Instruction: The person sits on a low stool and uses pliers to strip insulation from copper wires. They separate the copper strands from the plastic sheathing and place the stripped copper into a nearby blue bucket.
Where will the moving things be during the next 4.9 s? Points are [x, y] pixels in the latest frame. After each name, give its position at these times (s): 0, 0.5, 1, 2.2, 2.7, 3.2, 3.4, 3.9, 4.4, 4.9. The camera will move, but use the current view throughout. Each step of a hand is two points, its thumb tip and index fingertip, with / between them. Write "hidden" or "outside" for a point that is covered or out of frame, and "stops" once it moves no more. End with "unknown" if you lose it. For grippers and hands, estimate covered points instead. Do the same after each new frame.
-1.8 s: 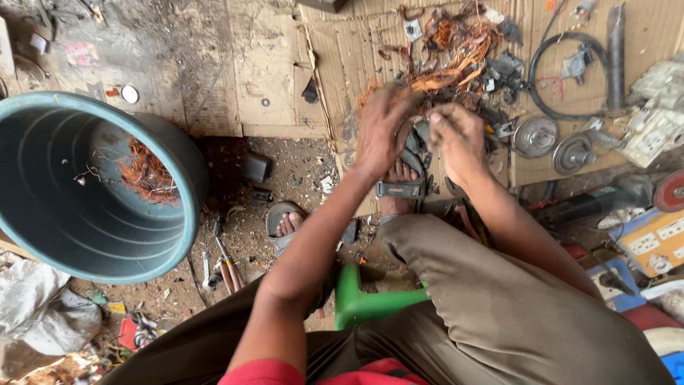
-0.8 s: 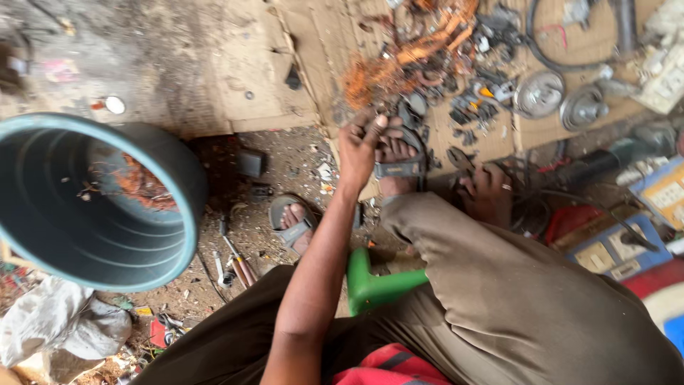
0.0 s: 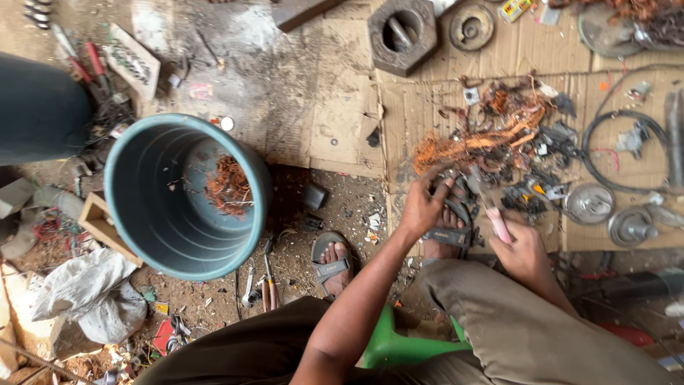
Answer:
pink-handled pliers: [489, 209] [486, 208] [481, 208] [465, 216] [469, 207] [469, 210] [466, 211] [485, 204] [484, 207] [495, 242]
small metal component: [444, 180] [453, 184] [455, 190] [443, 196] [440, 184] [440, 187] [436, 190] [411, 189] [415, 190] [407, 207]
left hand: [451, 182]/[453, 162] [453, 189]/[454, 163] [453, 200]/[443, 156] [440, 199]/[438, 187] [442, 190]/[440, 193] [437, 198]/[436, 180] [439, 201]/[433, 182] [415, 188]/[419, 176] [419, 188]/[411, 152] [414, 207]/[409, 177]
right hand: [494, 236]/[490, 220] [495, 235]/[484, 209] [488, 234]/[479, 214] [466, 238]/[463, 229] [471, 229]/[471, 213] [472, 233]/[470, 213] [472, 230]/[468, 216] [482, 228]/[481, 236] [483, 230]/[483, 217] [492, 263]/[497, 253]

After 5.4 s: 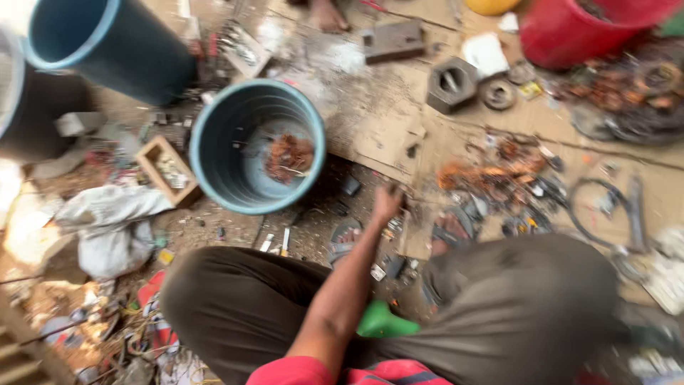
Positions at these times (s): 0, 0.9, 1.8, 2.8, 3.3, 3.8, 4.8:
small metal component: [398, 190] hidden [285, 133] [188, 85] [262, 58] hidden hidden
metal hammer: hidden hidden [291, 51] [281, 64] [281, 64] hidden hidden
large tangled copper wire bundle: [470, 174] [470, 174] [470, 174] [470, 174] [470, 174] [470, 174] [391, 68]
left hand: [402, 180]/[402, 180] [299, 172]/[297, 169] [286, 129]/[288, 127] [194, 93]/[193, 80] [258, 61]/[257, 58] [269, 58]/[248, 48] [392, 63]/[364, 38]
right hand: [468, 202]/[465, 199] [464, 193]/[463, 170] [307, 76]/[308, 66] [396, 100]/[393, 93] [410, 83]/[405, 78] [398, 79]/[393, 57] [383, 38]/[384, 28]

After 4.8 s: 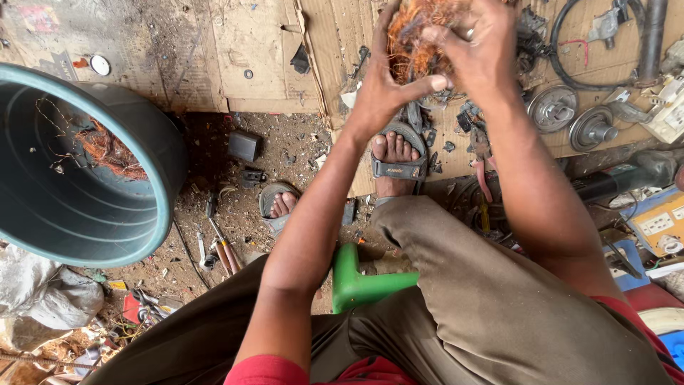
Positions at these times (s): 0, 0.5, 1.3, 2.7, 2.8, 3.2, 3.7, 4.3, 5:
large tangled copper wire bundle: [420, 45] [386, 40] [373, 46] [359, 66] [350, 66] [327, 68] [341, 78] [370, 88] [362, 89]
small copper wire clump: hidden hidden hidden hidden hidden hidden [474, 65] [464, 83] [485, 83]
left hand: [433, 79]/[391, 8] [373, 47]/[374, 49] [361, 55]/[365, 52] [360, 51]/[347, 36] [344, 48]/[338, 37] [303, 46]/[309, 39] [322, 56]/[336, 47] [387, 86]/[383, 75] [378, 86]/[375, 68]
right hand: [427, 28]/[433, 7] [416, 87]/[425, 66] [469, 77]/[453, 91] [450, 25]/[442, 19] [460, 24]/[463, 22] [422, 64]/[424, 51] [489, 71]/[490, 57] [454, 90]/[464, 57] [475, 83]/[480, 60]

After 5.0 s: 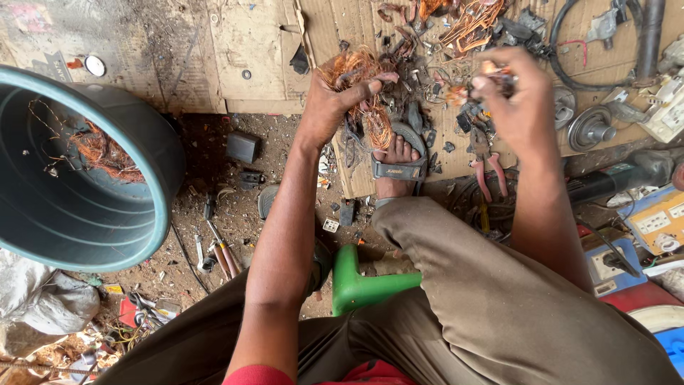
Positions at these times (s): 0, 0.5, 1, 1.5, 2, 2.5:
large tangled copper wire bundle: [360, 88] [392, 77] [349, 65] [323, 77] [335, 87] [327, 68]
small copper wire clump: [483, 82] [437, 54] hidden hidden hidden hidden
left hand: [376, 85]/[373, 67] [407, 87]/[404, 29] [355, 47]/[345, 25] [316, 54]/[316, 41] [327, 63]/[345, 58] [311, 38]/[335, 20]
right hand: [474, 82]/[479, 60] [435, 69]/[441, 21] [420, 80]/[425, 41] [420, 78]/[420, 73] [388, 91]/[386, 41] [408, 66]/[401, 59]

